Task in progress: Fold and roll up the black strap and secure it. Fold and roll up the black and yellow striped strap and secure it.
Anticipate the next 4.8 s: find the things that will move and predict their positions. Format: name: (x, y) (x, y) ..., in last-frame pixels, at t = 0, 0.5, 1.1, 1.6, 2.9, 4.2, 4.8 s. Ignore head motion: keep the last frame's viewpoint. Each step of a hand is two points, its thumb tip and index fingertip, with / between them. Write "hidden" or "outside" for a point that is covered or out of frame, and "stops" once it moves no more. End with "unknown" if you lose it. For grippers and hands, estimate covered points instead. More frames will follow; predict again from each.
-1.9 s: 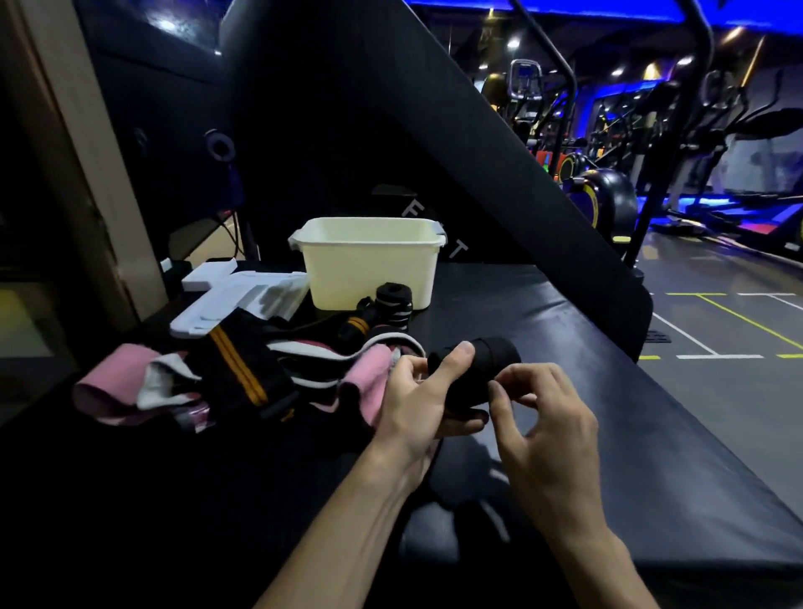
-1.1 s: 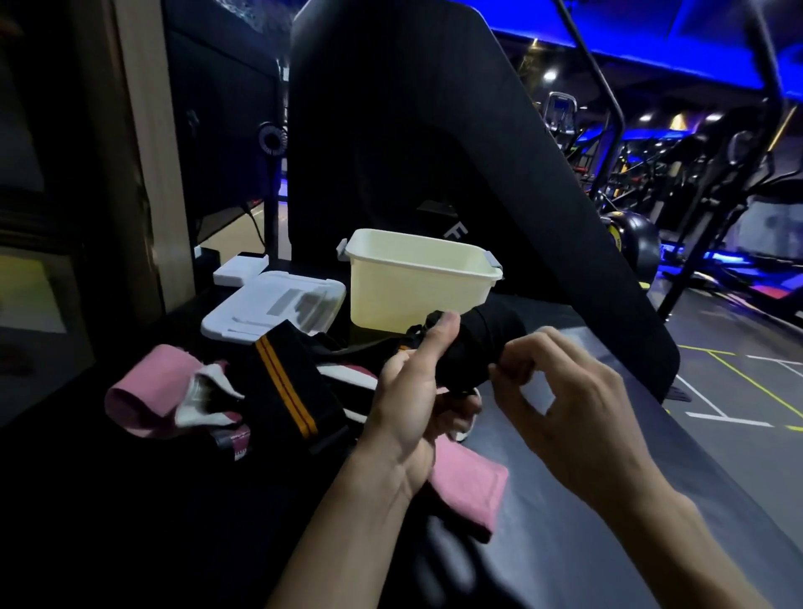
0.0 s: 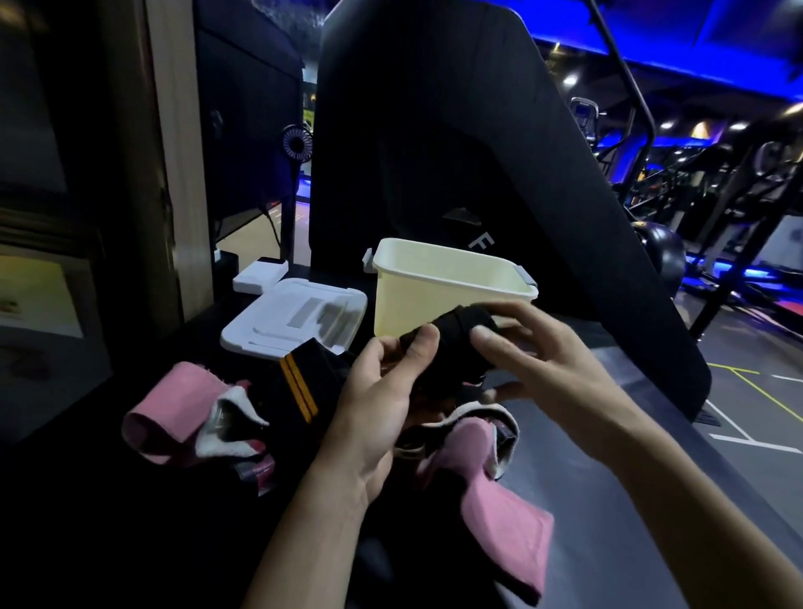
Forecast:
rolled black strap: (449, 348) (432, 311) hidden hidden (433, 345) stops
black strap with yellow stripes: (406, 375) (406, 375) (369, 374) (376, 298) (689, 535) (664, 556) (699, 601)
left hand: (433, 326)/(432, 347) (343, 333)/(355, 315) (318, 340)/(321, 319) (376, 386)/(325, 336) (630, 522)/(608, 528) (647, 608)/outside (415, 370)/(394, 357)
right hand: (478, 333)/(469, 305) (426, 311)/(433, 282) (389, 370)/(373, 358) (451, 265)/(439, 253) (736, 447)/(749, 463) (577, 425)/(577, 380) (459, 395)/(448, 364)

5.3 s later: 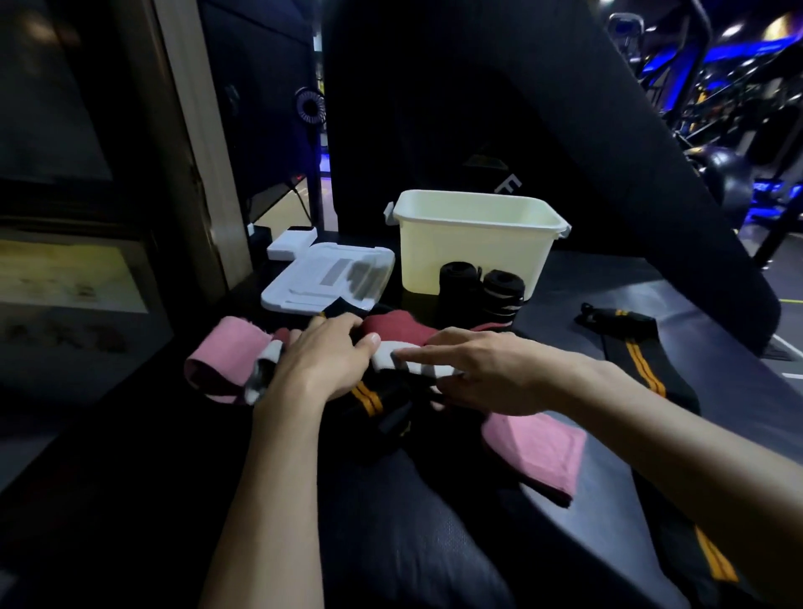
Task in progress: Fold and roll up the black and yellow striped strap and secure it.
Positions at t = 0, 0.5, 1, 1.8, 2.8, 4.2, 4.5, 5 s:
black strap with yellow stripes: (369, 399) (355, 400) (394, 283) (744, 344) (693, 368) (700, 411) (686, 412) (682, 414)
left hand: (377, 332)/(360, 318) (364, 376)/(358, 350) (360, 227)/(370, 189) (644, 321)/(643, 345) (611, 396)/(628, 408) (664, 465)/(672, 410) (675, 447)/(689, 442) (662, 454)/(687, 440)
right hand: (435, 381)/(391, 349) (425, 371)/(395, 342) (466, 270)/(437, 246) (681, 241)/(682, 249) (782, 291)/outside (646, 323)/(637, 303) (643, 323)/(636, 303) (629, 316)/(639, 305)

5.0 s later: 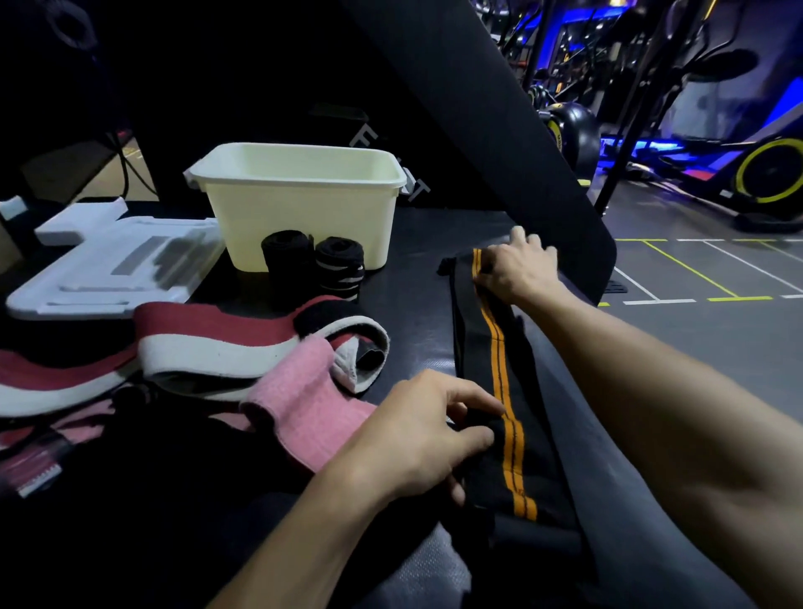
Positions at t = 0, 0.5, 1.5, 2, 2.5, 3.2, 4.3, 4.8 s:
black strap with yellow stripes: (501, 383) (506, 397) (536, 455) (532, 440) (538, 432) (549, 438) (580, 409) (561, 457)
left hand: (485, 429)/(507, 408) (499, 445)/(471, 429) (545, 600)/(560, 596) outside/(562, 586) (570, 575)/(587, 581) outside/(622, 548) (691, 512)/(665, 468) (505, 367)/(495, 356)
right hand: (478, 274)/(489, 261) (488, 352)/(491, 323) outside outside outside outside outside outside

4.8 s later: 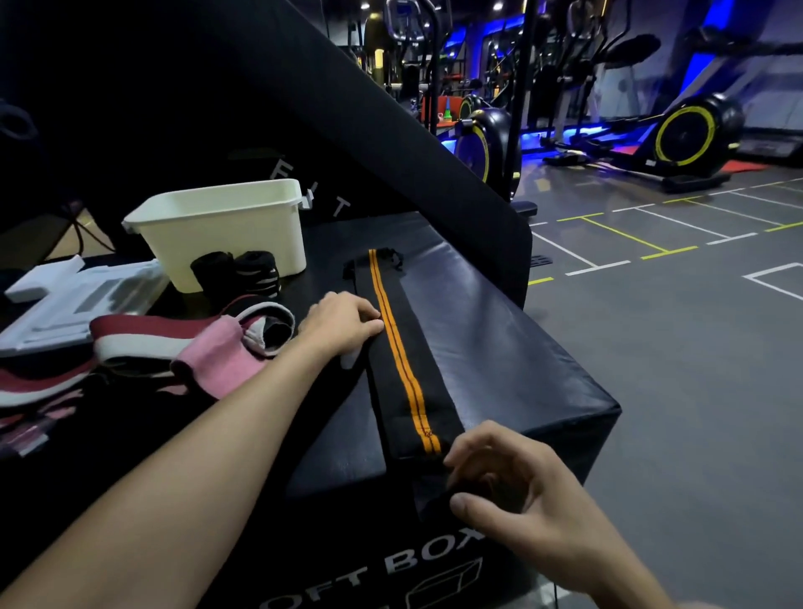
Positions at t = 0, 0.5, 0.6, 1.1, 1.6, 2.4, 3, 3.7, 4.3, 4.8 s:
black strap with yellow stripes: hidden (369, 274) (369, 274) hidden hidden hidden hidden (348, 259) stops
black strap with yellow stripes: (404, 364) (405, 374) (403, 370) (388, 323) (383, 328) (380, 333) stops
left hand: (384, 321)/(380, 316) (385, 330)/(354, 330) (380, 319)/(356, 316) (368, 288)/(335, 265) (410, 418)/(417, 394) (413, 445)/(419, 434) (412, 440)/(409, 436) (416, 436)/(399, 426) (411, 411)/(397, 417) (405, 408)/(395, 409)
right hand: (453, 499)/(451, 465) (458, 503)/(449, 487) (464, 488)/(454, 478) (429, 408)/(427, 395) (423, 413)/(431, 393) (426, 434)/(435, 437) (419, 436)/(430, 433) (414, 423)/(436, 426) (418, 411)/(429, 420) (409, 420)/(419, 413)

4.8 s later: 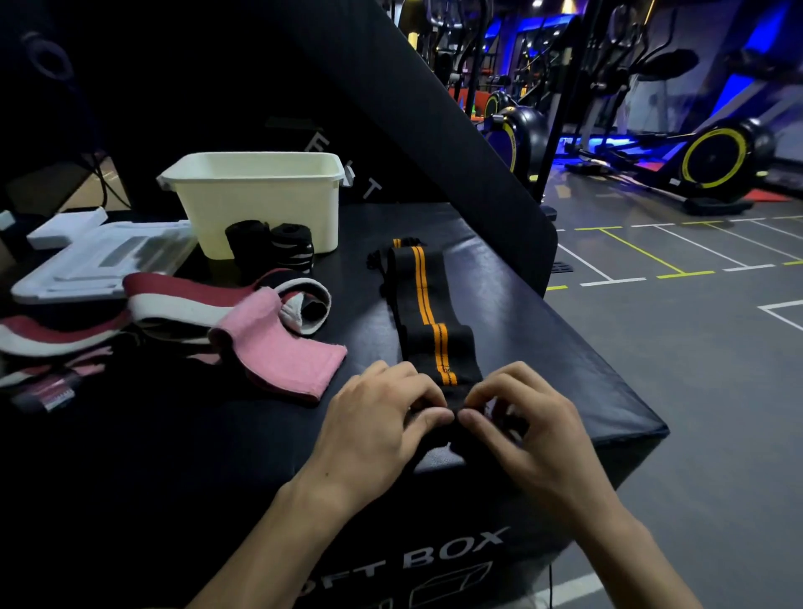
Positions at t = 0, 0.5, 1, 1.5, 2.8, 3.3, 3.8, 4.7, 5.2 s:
black strap with yellow stripes: (399, 244) (400, 246) (398, 245) (397, 245) (432, 344) (430, 339) (429, 338) (426, 332) (428, 351)
black strap with yellow stripes: (432, 324) (431, 328) (431, 327) (430, 311) (433, 344) (431, 339) (430, 338) (427, 332) (429, 351)
left hand: (456, 405)/(443, 405) (451, 389)/(439, 403) (450, 392)/(440, 386) (448, 372)/(451, 336) (443, 305)/(440, 286) (441, 298)/(437, 290) (446, 326)/(436, 296) (435, 306)/(441, 302) (442, 338)/(440, 314)
right hand: (459, 418)/(471, 412) (455, 400)/(461, 406) (452, 393)/(456, 388) (439, 402)/(443, 386) (441, 398)/(447, 408) (438, 427)/(443, 407) (440, 423)/(441, 395) (426, 379)/(434, 368) (432, 403)/(434, 377)

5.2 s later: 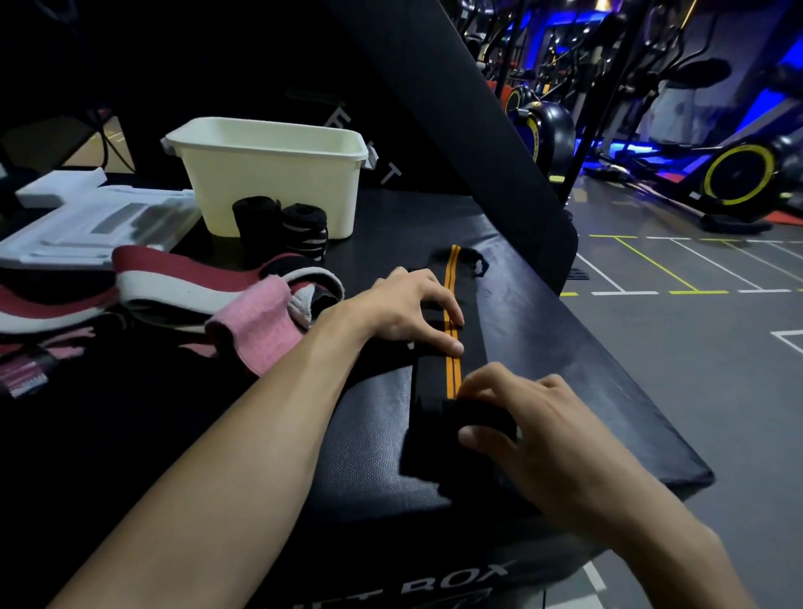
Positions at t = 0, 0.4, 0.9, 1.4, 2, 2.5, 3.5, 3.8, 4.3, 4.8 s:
black strap with yellow stripes: (452, 364) (448, 354) (444, 357) (454, 369) (444, 354) (447, 357) (452, 354) (457, 345) (474, 340) (507, 334)
black strap with yellow stripes: (453, 364) (449, 354) (445, 357) (455, 369) (445, 354) (448, 358) (452, 354) (457, 345) (474, 340) (507, 334)
left hand: (465, 348)/(464, 321) (455, 323)/(456, 309) (450, 314)/(452, 305) (456, 343)/(453, 329) (451, 329)/(453, 323) (454, 332)/(449, 324) (455, 329)/(449, 330) (457, 310)/(441, 331) (469, 287)/(455, 325) (492, 325)/(491, 315)
right hand: (457, 429)/(461, 399) (463, 372)/(452, 365) (437, 420)/(446, 359) (442, 416)/(447, 391) (454, 354)/(462, 354) (447, 399)/(451, 339) (432, 376)/(460, 343) (449, 366)/(472, 326) (488, 332)/(498, 318) (488, 349)/(512, 322)

